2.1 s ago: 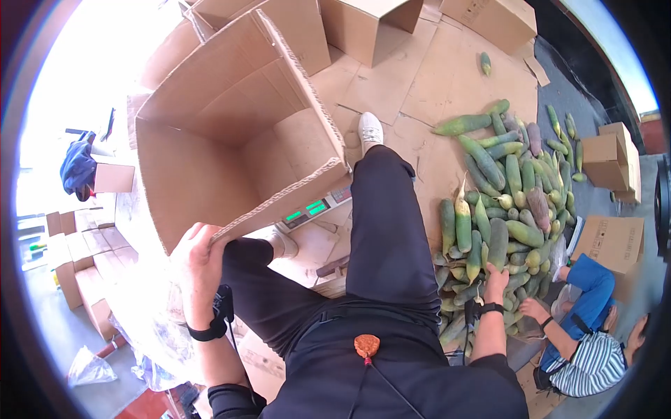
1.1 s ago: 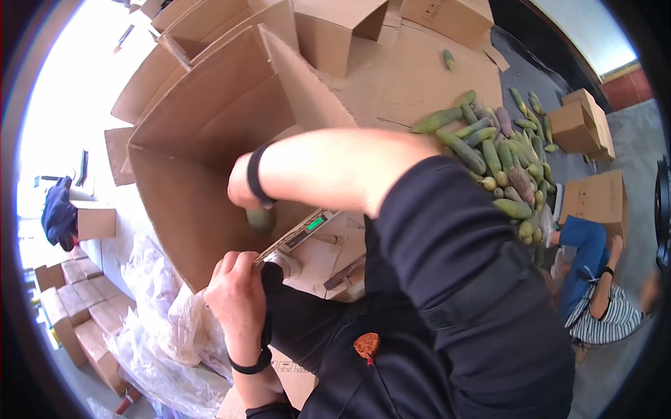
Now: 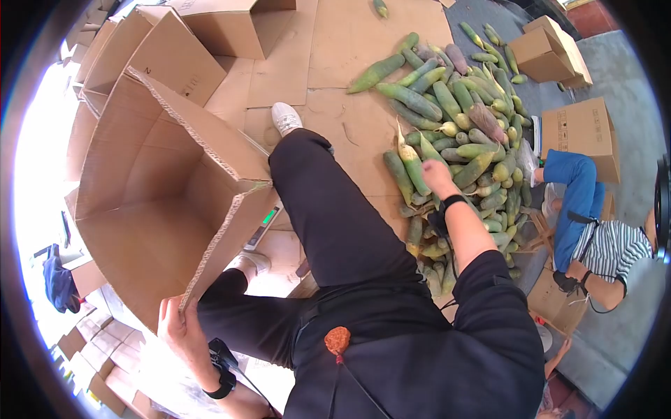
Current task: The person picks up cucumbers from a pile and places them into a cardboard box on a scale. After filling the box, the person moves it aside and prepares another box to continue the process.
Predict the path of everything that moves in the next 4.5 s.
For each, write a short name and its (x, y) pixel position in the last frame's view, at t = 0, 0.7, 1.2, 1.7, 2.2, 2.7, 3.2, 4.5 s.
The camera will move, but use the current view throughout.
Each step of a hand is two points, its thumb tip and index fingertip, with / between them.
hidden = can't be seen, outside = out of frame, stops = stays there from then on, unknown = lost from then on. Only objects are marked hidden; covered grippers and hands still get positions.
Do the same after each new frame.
short green cucumber with a yellow tip: (438, 193) (438, 193) (432, 195) (444, 167) (163, 132) hidden hidden (231, 149)
bright green cucumber with a long pale root: (412, 166) (412, 166) (412, 166) (412, 166) (412, 166) (412, 166) (412, 166) (372, 102)
left hand: (192, 302)/(185, 299) (184, 295)/(177, 292) (183, 294)/(177, 291) (183, 296)/(178, 298) (183, 299)/(178, 299) (184, 299)/(178, 296) (184, 291)/(177, 291) (181, 292)/(176, 295)
right hand: (425, 170)/(423, 167) (438, 215)/(449, 213) (431, 213)/(430, 220) (462, 162)/(465, 170) (135, 137)/(156, 115) (182, 189)/(182, 190) (411, 149)/(416, 146) (401, 124)/(390, 127)

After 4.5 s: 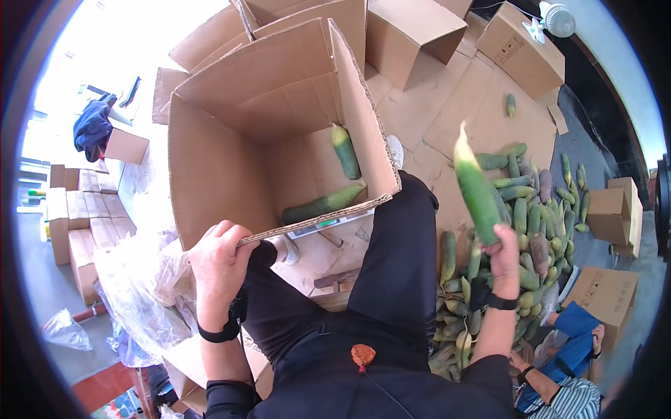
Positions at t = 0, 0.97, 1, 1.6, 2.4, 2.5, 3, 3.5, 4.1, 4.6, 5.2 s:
bright green cucumber with a long pale root: (477, 191) hidden hidden (330, 180) stops
tapered olive-green cucumber: (473, 306) (473, 306) (473, 306) (468, 299) (461, 288) (463, 277) (519, 140) (225, 147) hidden hidden hidden
right hand: (498, 226)/(486, 222) (289, 151)/(295, 143) (308, 144)/(310, 133) (469, 268)/(467, 272) (464, 302)/(473, 294) (463, 294)/(472, 284) (485, 179)/(511, 137) (275, 158)/(240, 125) (439, 132)/(436, 118) (472, 266)/(474, 264) (462, 287)/(468, 286)

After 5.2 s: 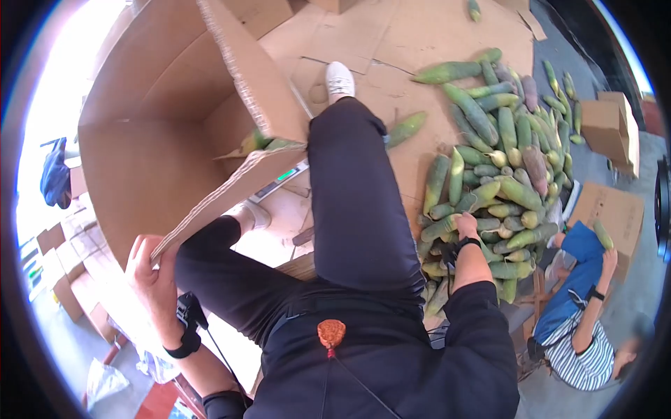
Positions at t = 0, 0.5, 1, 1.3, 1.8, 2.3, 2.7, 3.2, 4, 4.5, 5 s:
stubby cucumber with a yellow end and thin root: (440, 227) (437, 217) outside (192, 26) (238, 163) stops
thick olive-green cucumber: (477, 197) (477, 197) (477, 197) (477, 197) (477, 197) (477, 197) (477, 197) (474, 196) (479, 120) outside hidden
left hand: (171, 244)/(164, 246) (169, 249)/(160, 252) (166, 253)/(156, 256) (165, 254)/(155, 257) (169, 253)/(158, 252) (171, 249)/(161, 251) (170, 247)/(162, 246) (172, 247)/(164, 246) (168, 253)/(159, 257) (168, 255)/(161, 259) unknown
right hand: (453, 216)/(460, 213) (444, 217)/(443, 208) (567, 23)/outside unknown

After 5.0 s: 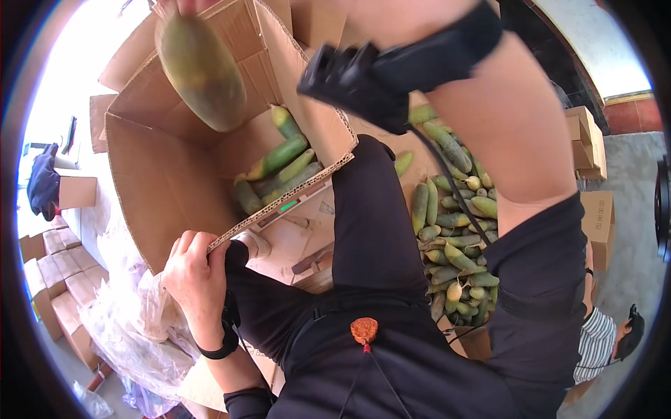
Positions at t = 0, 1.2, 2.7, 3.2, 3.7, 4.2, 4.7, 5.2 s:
long curved light green cucumber: (403, 163) (397, 163) (428, 53) (233, 123) (259, 123) stops
slim green cucumber with a pale tip: hidden hidden hidden (444, 204) (444, 204) (444, 204) (440, 201) (452, 97)

